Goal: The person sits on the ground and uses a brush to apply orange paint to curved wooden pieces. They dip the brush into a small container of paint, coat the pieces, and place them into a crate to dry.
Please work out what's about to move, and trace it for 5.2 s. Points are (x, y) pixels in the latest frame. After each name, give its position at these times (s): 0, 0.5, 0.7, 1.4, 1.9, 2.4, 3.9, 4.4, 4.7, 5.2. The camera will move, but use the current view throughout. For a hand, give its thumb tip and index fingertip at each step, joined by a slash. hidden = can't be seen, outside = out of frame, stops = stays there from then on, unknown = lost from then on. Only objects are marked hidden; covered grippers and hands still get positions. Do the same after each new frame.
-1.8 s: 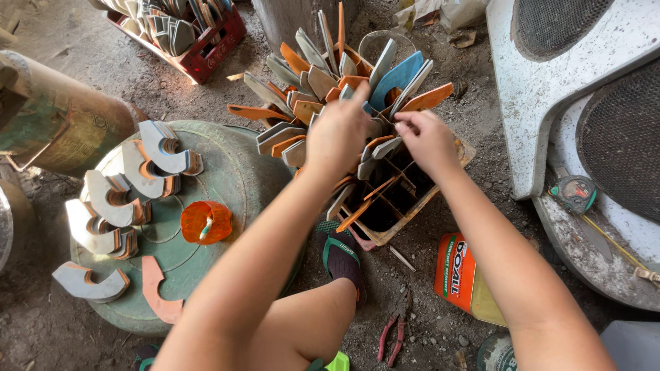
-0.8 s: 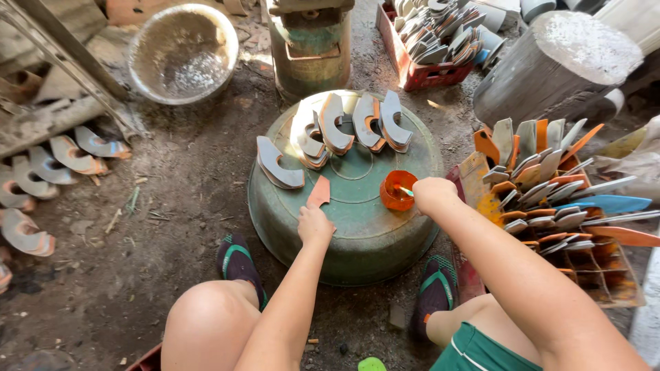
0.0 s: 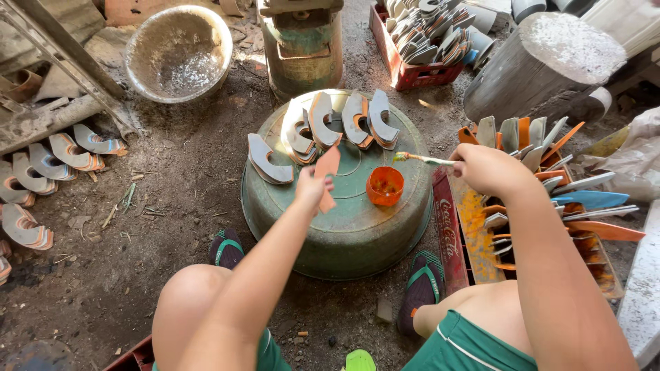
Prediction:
curved orange flat piece: (326, 173) (350, 156) (352, 150) (369, 148) (361, 142) (354, 141) (358, 138) (357, 136) (358, 137) (373, 135)
green and white toothbrush: (430, 160) (436, 161) (442, 152) (427, 150) (405, 143) (389, 144) (421, 125) (417, 126) (403, 134) (426, 130)
left hand: (325, 179)/(320, 167) (344, 169)/(350, 155) (348, 162)/(352, 150) (364, 158)/(370, 152) (356, 154)/(363, 147) (347, 152)/(355, 145) (347, 150)/(357, 145) (348, 147)/(357, 146) (348, 146)/(357, 144) (359, 171)/(359, 142)
right hand: (456, 165)/(457, 167) (457, 169)/(460, 180) (463, 164)/(458, 174) (440, 167)/(438, 156) (418, 161)/(420, 152) (402, 155)/(403, 148) (428, 143)/(431, 138) (423, 141)/(426, 138) (414, 149)/(418, 144) (439, 147)/(436, 138)

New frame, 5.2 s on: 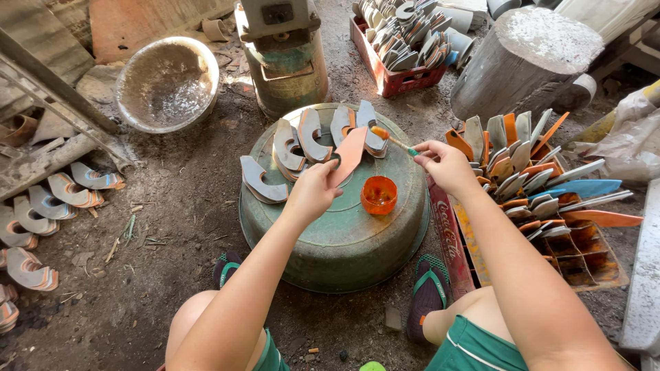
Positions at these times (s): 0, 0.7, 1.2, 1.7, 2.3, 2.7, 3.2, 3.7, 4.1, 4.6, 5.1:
curved orange flat piece: (348, 158) (348, 163) (345, 164) (344, 162) (337, 166) (347, 171) (342, 166) (363, 160) (364, 169) stops
green and white toothbrush: (401, 145) (392, 147) (366, 165) (372, 167) (374, 179) (385, 188) (403, 174) (399, 167) (389, 170) (385, 170) (393, 161)
left hand: (340, 191)/(337, 164) (326, 192)/(334, 171) (326, 193)/(335, 173) (326, 190)/(334, 170) (321, 193)/(323, 169) (330, 198)/(336, 175) (329, 195)/(331, 171) (341, 189)/(350, 171) (342, 195)/(350, 179) stops
right hand: (415, 160)/(411, 151) (405, 163)/(404, 156) (389, 175)/(383, 169) (393, 176)/(390, 169) (394, 185)/(390, 180) (397, 186)/(400, 187) (416, 176)/(415, 183) (412, 180)/(410, 172) (412, 174)/(409, 168) (407, 176)/(401, 171) (411, 169)/(409, 162)

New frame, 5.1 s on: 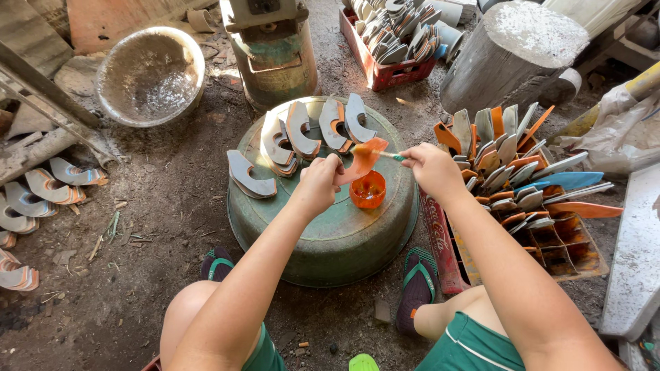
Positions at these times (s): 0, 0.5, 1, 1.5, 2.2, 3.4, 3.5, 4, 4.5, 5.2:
curved orange flat piece: (360, 163) (352, 160) (344, 156) (334, 147) (366, 141) (329, 162) (332, 161) (332, 159) (339, 156) (354, 147)
green and white toothbrush: (386, 155) (393, 151) (371, 170) (368, 165) (395, 122) (381, 182) (374, 186) (401, 173) (408, 169) (425, 160)
left hand: (335, 188)/(338, 171) (330, 185)/(333, 171) (330, 180)/(328, 163) (337, 178)/(321, 153) (370, 178)/(354, 149) (330, 195)/(308, 176) (334, 197)/(311, 176) (339, 195)/(314, 176) (346, 187)/(323, 170) (360, 177)/(337, 161)
right hand: (403, 163)/(402, 156) (409, 163)/(408, 157) (392, 178)/(384, 173) (383, 176)/(377, 167) (381, 146)/(382, 146) (396, 183)/(397, 183) (388, 189)/(388, 186) (417, 178)/(415, 182) (423, 186)/(420, 177) (436, 178)/(437, 167)

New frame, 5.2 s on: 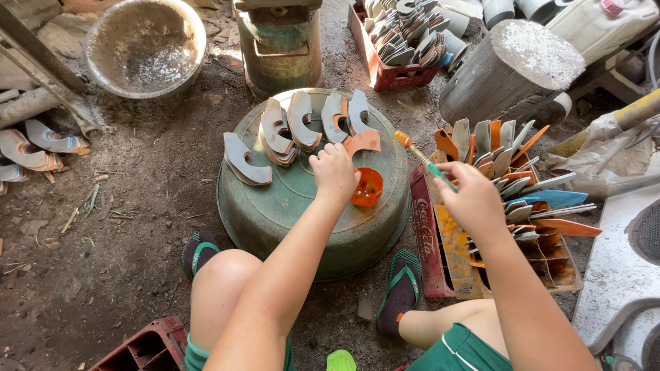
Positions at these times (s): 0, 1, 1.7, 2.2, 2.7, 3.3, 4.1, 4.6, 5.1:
green and white toothbrush: (427, 163) (371, 178) (373, 167) (378, 169) (414, 159) (401, 166) (408, 166) (404, 156) (379, 158)
right hand: (437, 182)/(439, 171) (383, 189)/(386, 182) (382, 184)/(388, 177) (389, 184)/(390, 176) (419, 173)/(416, 170) (418, 177)/(414, 168) (426, 174)/(420, 166) (414, 171)/(413, 162) (394, 172)/(393, 166)

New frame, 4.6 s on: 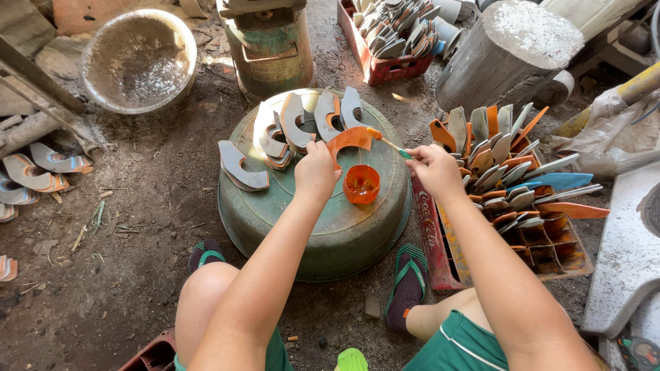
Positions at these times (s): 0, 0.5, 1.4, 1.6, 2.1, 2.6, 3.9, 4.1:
curved orange flat piece: (341, 139) (346, 140) (348, 144) (349, 143) (328, 131) (331, 139) (350, 195) (354, 195)
green and white toothbrush: (397, 148) (372, 152) (363, 162) (369, 154) (383, 153) (385, 154) (397, 187) (393, 182)
left hand: (341, 172)/(321, 153) (342, 174)/(325, 153) (343, 177)/(318, 123) (343, 176)/(314, 123) (329, 170)/(311, 134) (331, 173)/(312, 144) (328, 192)/(357, 200) (331, 192)/(358, 200)
right hand: (408, 163)/(407, 154) (388, 165)/(386, 159) (375, 173)/(371, 167) (380, 167)/(379, 163) (395, 167)/(395, 160) (400, 162)/(400, 155) (412, 193)/(406, 185) (408, 187)/(401, 177)

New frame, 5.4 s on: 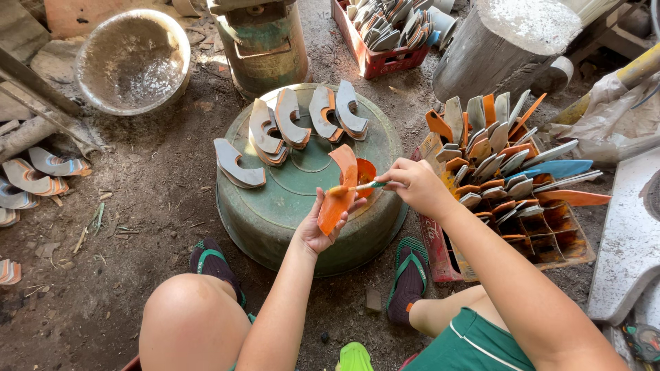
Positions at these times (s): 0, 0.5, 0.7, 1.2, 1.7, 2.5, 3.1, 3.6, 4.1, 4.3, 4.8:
curved orange flat piece: (345, 190) (345, 188) (346, 190) (346, 192) (354, 197) (355, 188) (356, 197) (362, 202) (352, 196) stops
green and white toothbrush: (366, 185) (361, 192) (361, 198) (385, 178) (390, 158) (398, 155) (393, 171) (395, 158) (388, 169) (382, 172) (383, 180)
left hand: (315, 186)/(353, 189) (318, 187)/(351, 191) (318, 187)/(349, 193) (320, 190)/(351, 194) (326, 191)/(354, 201) (325, 182)/(355, 191) (330, 186)/(356, 200) (334, 190)/(359, 207) (324, 186)/(346, 202) stops
right hand: (387, 188)/(381, 182) (382, 187)/(376, 185) (383, 191)/(376, 189) (404, 177)/(397, 170) (412, 159)/(404, 154) (419, 160)/(410, 153) (412, 169)/(402, 165) (421, 154)/(409, 151) (403, 173)/(395, 169) (398, 175)/(394, 168) (399, 178)/(392, 175)

